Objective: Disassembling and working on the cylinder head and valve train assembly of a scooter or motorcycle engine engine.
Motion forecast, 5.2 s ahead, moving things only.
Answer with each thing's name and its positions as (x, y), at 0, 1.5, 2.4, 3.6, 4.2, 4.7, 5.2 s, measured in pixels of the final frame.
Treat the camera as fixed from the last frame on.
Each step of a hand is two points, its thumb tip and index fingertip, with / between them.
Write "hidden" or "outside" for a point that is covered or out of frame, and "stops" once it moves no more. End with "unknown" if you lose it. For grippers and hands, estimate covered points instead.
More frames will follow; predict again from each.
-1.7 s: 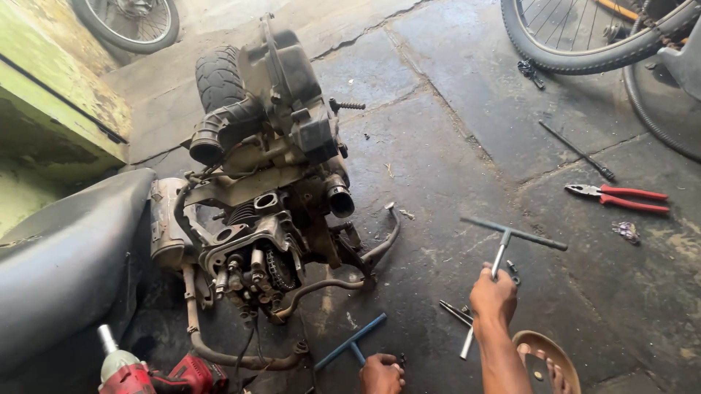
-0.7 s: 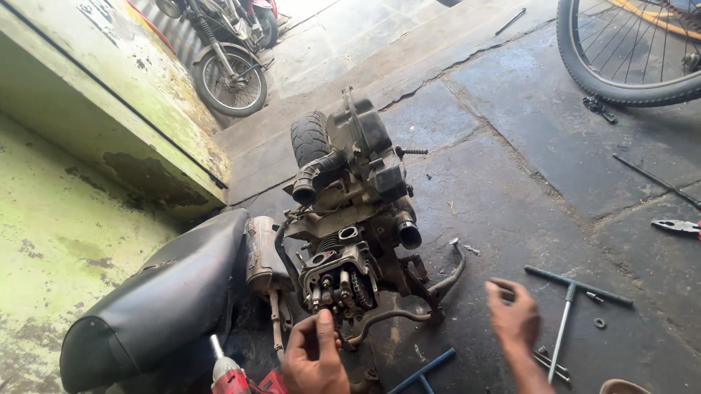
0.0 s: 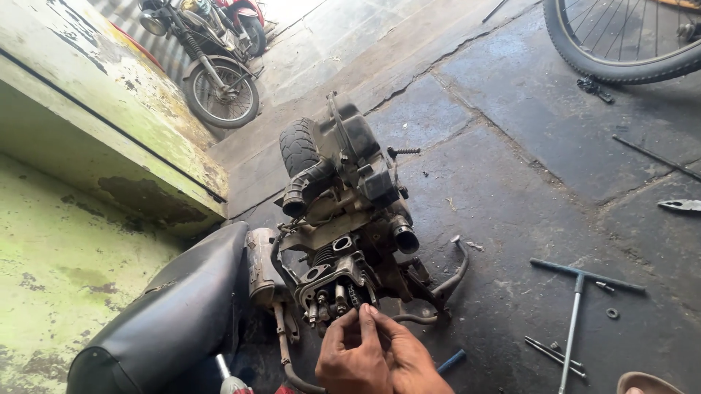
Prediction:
camshaft sprocket: (357, 298) (365, 301) (374, 308) hidden hidden hidden hidden
left hand: (364, 308)/(358, 313) (363, 320)/(358, 309) (360, 262)/(348, 271) (367, 278)/(358, 281) (376, 290)/(373, 294) (368, 287)/(358, 293) (368, 284)/(370, 295)
right hand: (373, 309)/(366, 313) (366, 317)/(366, 291) (369, 314)/(383, 314) (369, 315)/(373, 297) (373, 320)/(377, 300) (367, 311)/(375, 296) (373, 317)/(379, 310)

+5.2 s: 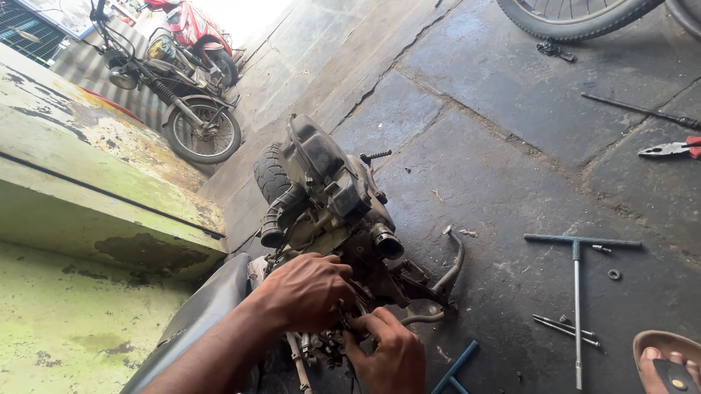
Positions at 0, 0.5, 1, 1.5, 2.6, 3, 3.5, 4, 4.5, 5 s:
camshaft sprocket: hidden (348, 321) (345, 320) (345, 322) (351, 329) (364, 325) (339, 326) (334, 332) (337, 324) (337, 326)
left hand: (338, 301)/(342, 312) (339, 306)/(331, 318) (330, 319)/(337, 312) (334, 311)/(338, 311) (332, 311)/(318, 316) (352, 330)/(352, 317) outside (323, 385)/outside (350, 359)/(333, 347) (368, 356)/(352, 336)
right hand: (349, 332)/(354, 324) (344, 339)/(352, 309) (337, 335)/(347, 319) (344, 337)/(351, 320) (347, 335)/(358, 331) (362, 332)/(366, 318) (345, 339)/(348, 320) (344, 345)/(345, 331) (361, 325)/(345, 315) (361, 320)/(349, 308)

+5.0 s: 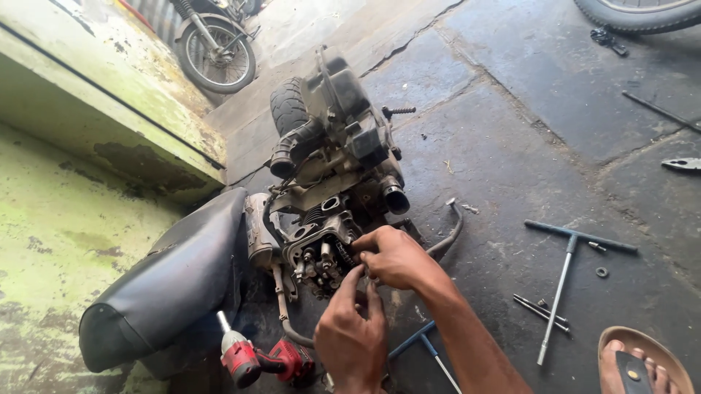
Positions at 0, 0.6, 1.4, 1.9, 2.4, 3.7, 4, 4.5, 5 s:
camshaft sprocket: (344, 254) (343, 247) (346, 253) (346, 259) (348, 259) (346, 257) (346, 258) (347, 257) (359, 257)
left hand: (371, 283)/(357, 264) (363, 270)/(355, 279) (369, 272)/(360, 278) (363, 292)/(357, 268) (366, 289)/(360, 285) (340, 287)/(347, 260) (335, 288)/(345, 258) (339, 287)/(345, 263) (325, 282)/(349, 256)
right hand: (366, 255)/(356, 243) (373, 263)/(356, 246) (373, 277)/(356, 249) (382, 288)/(355, 252) (380, 287)/(357, 249) (356, 265)/(359, 247) (354, 269)/(360, 252) (352, 270)/(359, 250) (362, 280)/(364, 257)

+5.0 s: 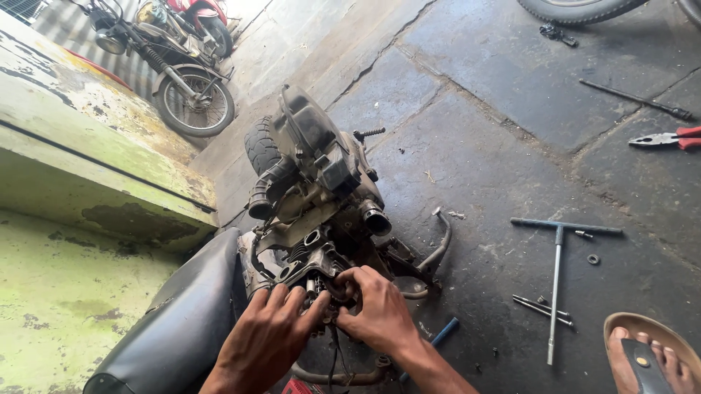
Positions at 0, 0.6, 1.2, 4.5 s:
camshaft sprocket: (334, 288) (372, 288) (407, 253) (432, 345)
left hand: (302, 320)/(323, 289) (320, 307)/(325, 284) (316, 297)/(311, 302) outside
right hand: (339, 311)/(339, 286) (369, 291)/(369, 293) (406, 253)/(402, 257) (444, 344)/(443, 333)

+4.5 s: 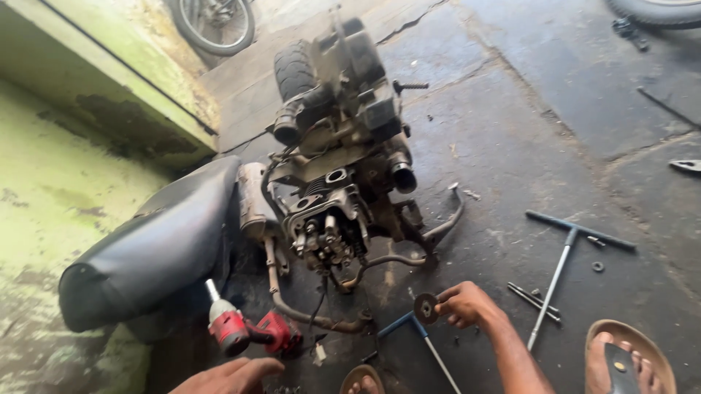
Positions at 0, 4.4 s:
left hand: (256, 391)/(279, 368) (365, 369)/(357, 355)
right hand: (440, 308)/(439, 300) (361, 305)/(386, 327)

